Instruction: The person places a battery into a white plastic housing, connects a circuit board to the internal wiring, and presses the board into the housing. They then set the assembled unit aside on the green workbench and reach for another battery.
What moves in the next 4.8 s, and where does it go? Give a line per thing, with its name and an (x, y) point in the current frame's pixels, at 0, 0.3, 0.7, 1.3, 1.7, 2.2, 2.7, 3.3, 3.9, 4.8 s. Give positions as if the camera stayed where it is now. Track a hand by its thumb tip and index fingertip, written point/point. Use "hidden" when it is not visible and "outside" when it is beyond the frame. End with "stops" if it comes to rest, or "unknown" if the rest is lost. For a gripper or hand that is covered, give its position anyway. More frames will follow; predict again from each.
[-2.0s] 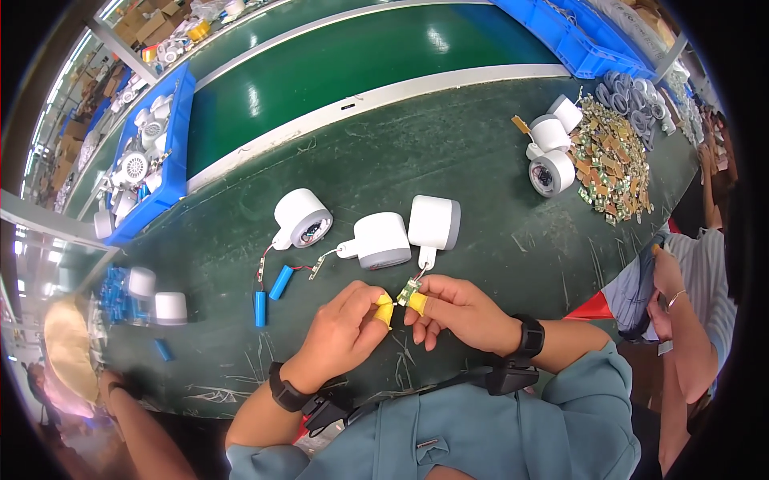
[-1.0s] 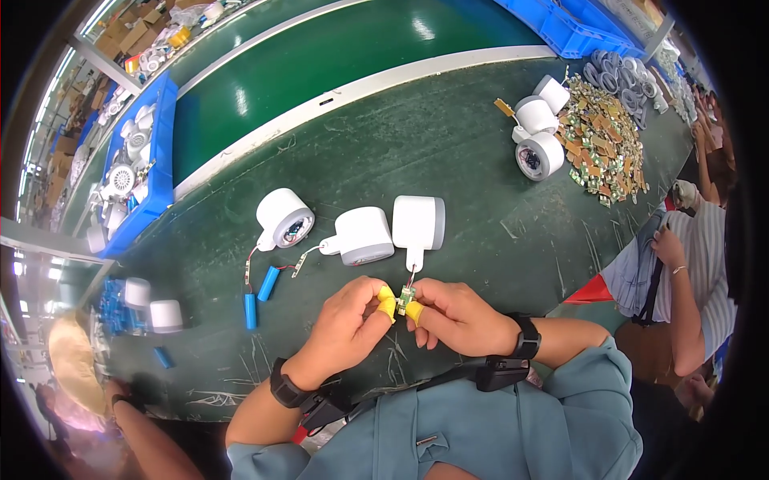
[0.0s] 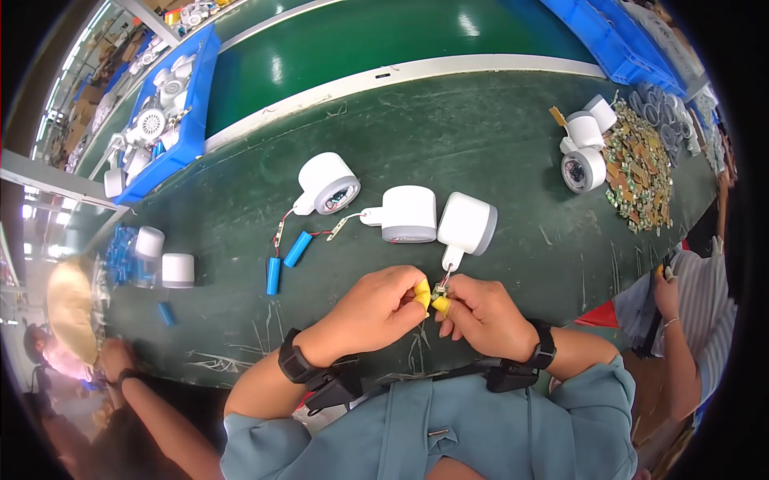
white fan head with circuit board: (466, 224) (459, 228) (458, 228) (456, 233) (454, 235) (453, 234) (441, 240) (458, 240) (452, 244) (379, 175)
white fan head with wired battery: (407, 215) (407, 215) (407, 215) (407, 215) (407, 215) (407, 215) (407, 215) (407, 215) (407, 215) (343, 156)
white fan head with wired battery: (328, 184) (328, 184) (328, 184) (328, 184) (328, 184) (328, 184) (328, 184) (328, 184) (328, 184) (291, 174)
white plastic housing with battery: hidden hidden hidden hidden hidden hidden hidden (192, 352) (192, 352) (273, 348)
left hand: (414, 309)/(418, 296) (413, 313)/(413, 295) (410, 311)/(418, 296) (402, 311)/(416, 293) (398, 315)/(415, 303) (393, 316)/(410, 299) (356, 273)/(366, 255) (388, 278)/(393, 265) (366, 272)/(378, 251) (259, 339)/(265, 333)
right hand: (445, 305)/(436, 305) (445, 305)/(437, 305) (443, 307)/(439, 306) (443, 310)/(428, 315) (435, 310)/(424, 316) (434, 312)/(424, 320) (430, 319)/(415, 317) (451, 305)/(435, 300) (443, 305)/(431, 302) (386, 215)/(362, 183)

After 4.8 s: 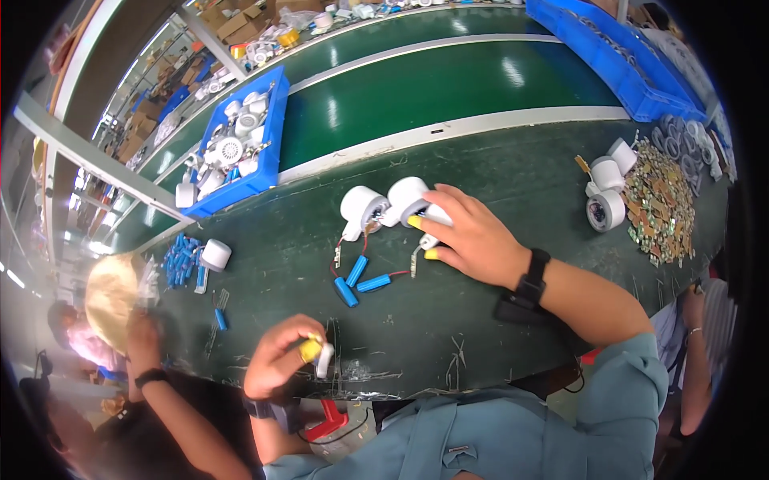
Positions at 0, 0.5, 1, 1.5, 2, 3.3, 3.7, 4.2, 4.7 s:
white fan head with circuit board: (437, 216) (440, 199) stops
white fan head with circuit board: (606, 210) (606, 210) (586, 194) (549, 234) (502, 259) (497, 265) (495, 263) (492, 268) (475, 271)
white plastic housing with battery: (324, 359) (443, 358) (443, 353) (443, 351) (440, 346) (453, 348) (456, 347) (440, 344) (431, 348)
left hand: (316, 347)/(322, 342) (437, 347)/(448, 335) (443, 337)/(453, 326) (443, 332)/(451, 321) (442, 323)/(452, 312) (449, 330)/(456, 318) (448, 334)/(456, 316) (429, 330)/(444, 317) (423, 332)/(437, 321)
right hand: (440, 251)/(422, 222) (525, 202)/(528, 169) (545, 215)/(549, 213) (517, 291)/(506, 287) (476, 322)/(470, 321) (477, 330)/(474, 323) (475, 329)/(473, 319) (469, 335)/(459, 327) (459, 336)/(455, 337)

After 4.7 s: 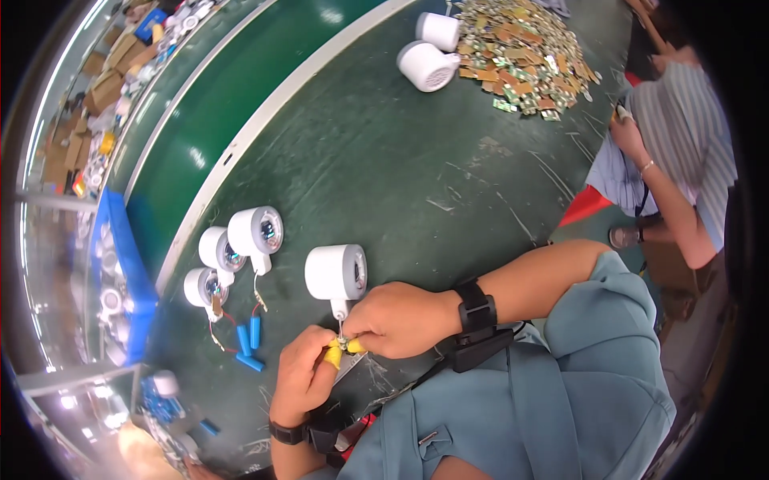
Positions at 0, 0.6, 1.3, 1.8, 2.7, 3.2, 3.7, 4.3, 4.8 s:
white fan head with circuit board: (335, 272) (330, 274) (335, 269) (335, 269) (293, 215) (264, 390) (156, 357) stops
white fan head with circuit board: (425, 66) (425, 66) (430, 68) (426, 138) (395, 181) (395, 177) (394, 179) (366, 229) (364, 241)
white plastic housing with battery: (347, 365) (326, 369) (305, 344) (290, 325) (277, 334) (268, 437) (179, 364) stops
blue cylindrical battery: hidden hidden hidden hidden hidden hidden (174, 402) (309, 399) hidden
left hand: (330, 356)/(333, 340) (311, 350)/(312, 337) (355, 372)/(361, 355) (353, 341)/(358, 320) (317, 282)/(285, 261) (205, 395)/(202, 375) (178, 409)/(170, 406) (297, 379)/(293, 367) (351, 332)/(346, 314)
right hand: (363, 342)/(363, 342) (360, 343)/(353, 342) (488, 64)/(485, 54) (423, 190)/(424, 199) (384, 238)/(380, 243) (391, 235)/(387, 239) (387, 238)/(388, 243) (380, 296)/(370, 294) (379, 312)/(368, 311)

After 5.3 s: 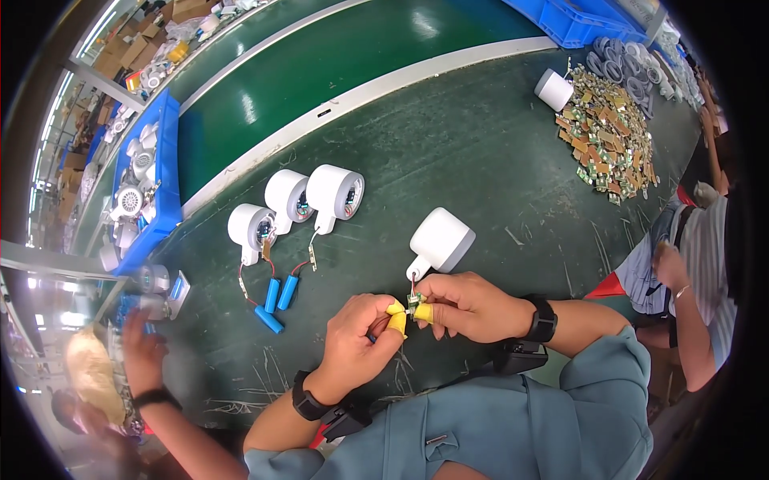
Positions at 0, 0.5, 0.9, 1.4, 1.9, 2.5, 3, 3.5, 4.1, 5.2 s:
white fan head with circuit board: (441, 240) (441, 242) (440, 242) (439, 247) (431, 249) (409, 241) (408, 233) (413, 234) (447, 219) (413, 206)
blue cylindrical battery: hidden hidden hidden hidden hidden hidden hidden hidden (370, 324) (383, 297)
left hand: (389, 325)/(393, 306) (396, 324)/(399, 306) (403, 322)/(404, 306) (386, 324)/(396, 310) (377, 331)/(388, 316) (369, 315)/(373, 299) (368, 306)/(372, 292) (374, 308)/(379, 293) (342, 301)/(342, 279) (375, 316)/(376, 294)
right hand: (425, 311)/(413, 306) (429, 311)/(416, 306) (431, 312)/(419, 304) (420, 313)/(408, 317) (417, 316)/(407, 320) (400, 307)/(390, 314) (397, 299)/(392, 308) (401, 299)/(396, 307) (428, 287)/(424, 284) (457, 277)/(454, 283)

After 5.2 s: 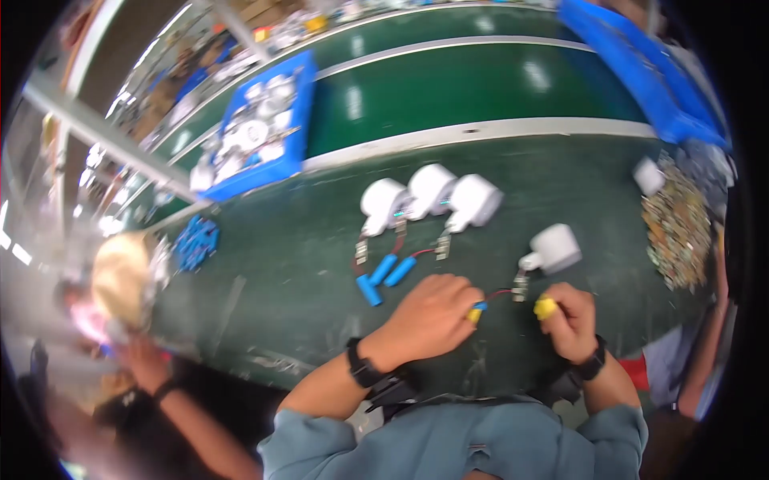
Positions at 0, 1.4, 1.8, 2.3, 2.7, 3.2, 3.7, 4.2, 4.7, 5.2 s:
white fan head with circuit board: (649, 175) (649, 175) (649, 175) (645, 176) (629, 202) (600, 245) (579, 265) (553, 262) (551, 263) (563, 273)
blue cylindrical battery: (479, 307) hidden (461, 285) stops
blue cylindrical battery: hidden hidden hidden hidden hidden hidden (470, 313) (471, 304) (498, 302) (495, 303)
left hand: (472, 320)/(485, 300) (479, 308)/(491, 282) (306, 210)/(300, 192) (241, 242)/(230, 238) (289, 283)/(282, 265) (389, 337)/(399, 321) (492, 349)/(507, 332) (483, 336)/(488, 323) (492, 340)/(500, 327) (500, 336)/(505, 324)
right hand: (553, 308)/(549, 313) (664, 164)/(663, 159) (673, 179)/(667, 156) (657, 196)/(659, 194) (630, 236)/(632, 236) (563, 289)/(552, 269) (541, 328)/(528, 330) (519, 325)/(514, 327) (517, 325)/(512, 331) (531, 336)/(520, 331)

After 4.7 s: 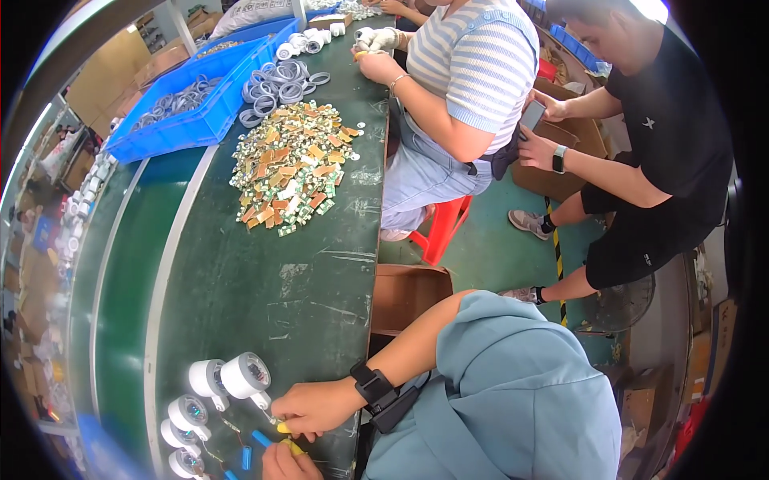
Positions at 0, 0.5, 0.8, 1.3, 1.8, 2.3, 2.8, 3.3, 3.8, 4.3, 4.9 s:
white fan head with circuit board: (245, 376) (255, 371) (256, 376) (259, 379) (259, 380) (262, 381) stops
blue cylindrical battery: (262, 439) (265, 437) (267, 436) hidden hidden hidden hidden (266, 437) (266, 435) (265, 435) (243, 467)
left hand: (297, 449)/(286, 441) (299, 438)/(289, 432) (296, 441)/(286, 434) (298, 443)/(290, 435) (298, 443)/(288, 436) (300, 445)/(290, 436) (304, 444)/(293, 436) (299, 446)/(288, 437) (300, 447)/(288, 436) (299, 449)/(287, 439) (279, 443)/(261, 432)
right hand: (290, 424)/(298, 425) (300, 419)/(295, 424) (303, 422)/(299, 428) (305, 424)/(302, 428) (307, 422)/(302, 425) (312, 422)/(305, 425) (317, 421)/(305, 424) (316, 423)/(306, 425) (307, 426)/(312, 432) (309, 425)/(310, 430) (303, 354)/(281, 359)

